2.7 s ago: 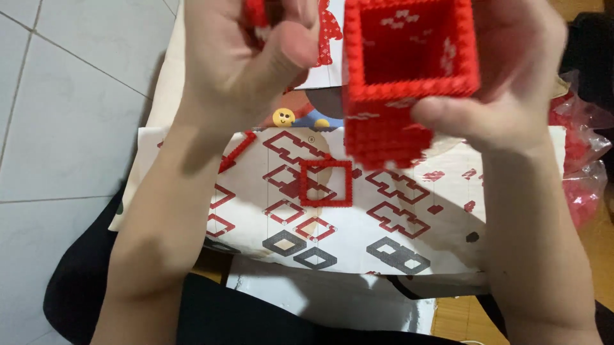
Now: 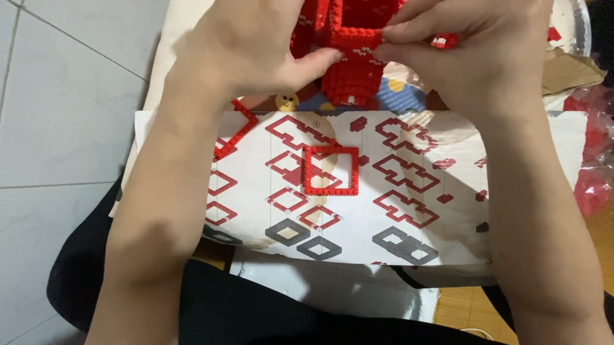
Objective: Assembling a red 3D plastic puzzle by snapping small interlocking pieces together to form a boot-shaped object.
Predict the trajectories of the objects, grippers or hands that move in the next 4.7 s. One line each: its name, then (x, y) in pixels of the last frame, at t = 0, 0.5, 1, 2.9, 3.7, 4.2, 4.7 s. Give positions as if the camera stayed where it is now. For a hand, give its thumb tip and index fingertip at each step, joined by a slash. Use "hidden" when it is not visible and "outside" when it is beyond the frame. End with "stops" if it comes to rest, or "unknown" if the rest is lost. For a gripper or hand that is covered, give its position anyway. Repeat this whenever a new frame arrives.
red hollow block tower with plain red rim: (359, 46) (363, 42) (363, 41) (378, 43) (376, 27) (374, 13) (374, 13)
right hand: (372, 37)/(394, 34) (390, 39)/(400, 25) (389, 32)/(397, 32) outside/(425, 13) unknown

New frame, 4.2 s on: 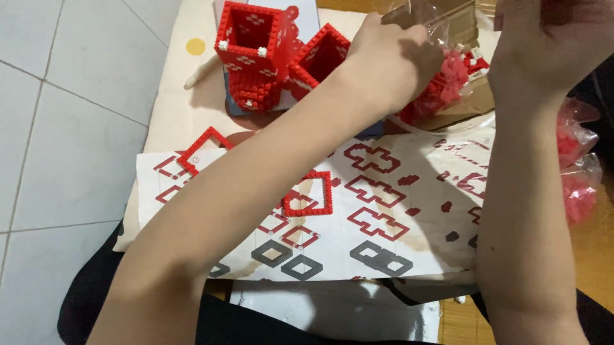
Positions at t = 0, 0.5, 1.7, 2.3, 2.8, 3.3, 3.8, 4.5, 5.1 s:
small red and white block strip: (566, 11) outside outside (415, 41) (374, 84) (349, 88) (321, 104) outside outside
left hand: (402, 72)/(409, 76) (400, 72)/(403, 87) (404, 87)/(406, 71) (270, 135)/(268, 125) (312, 71)/(310, 57) (309, 94)/(304, 76) (312, 109)/(303, 104) (352, 96)/(357, 94) (394, 41)/(376, 75)
right hand: outside/(522, 14) outside/(481, 4) outside (335, 94)/(335, 79) (335, 71)/(332, 61) (317, 82)/(322, 74) (314, 112)/(329, 104) outside outside

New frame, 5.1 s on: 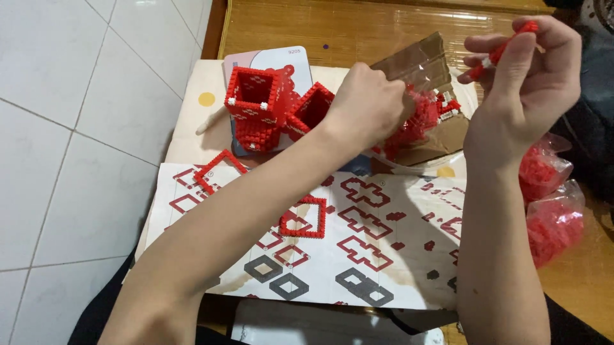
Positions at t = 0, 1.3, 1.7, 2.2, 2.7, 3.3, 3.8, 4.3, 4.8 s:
small red and white block strip: (501, 52) (457, 53) (430, 75) (403, 130) (399, 139) (399, 147) stops
tiny white block: hidden hidden (389, 93) (371, 127) (362, 137) stops
left hand: (390, 95)/(373, 120) (382, 106)/(400, 98) (369, 107)/(386, 99) (371, 133)/(368, 119) (363, 143)/(356, 129) (363, 135)/(358, 126) (362, 148)/(355, 132) (362, 137)/(358, 125) (357, 134)/(353, 128)
right hand: (526, 34)/(515, 31) (453, 56)/(457, 49) (415, 74)/(425, 62) (376, 133)/(400, 109) (373, 138)/(389, 116) (370, 141)/(388, 122) (366, 149)/(385, 123) (367, 142)/(383, 121) (366, 147)/(382, 125)

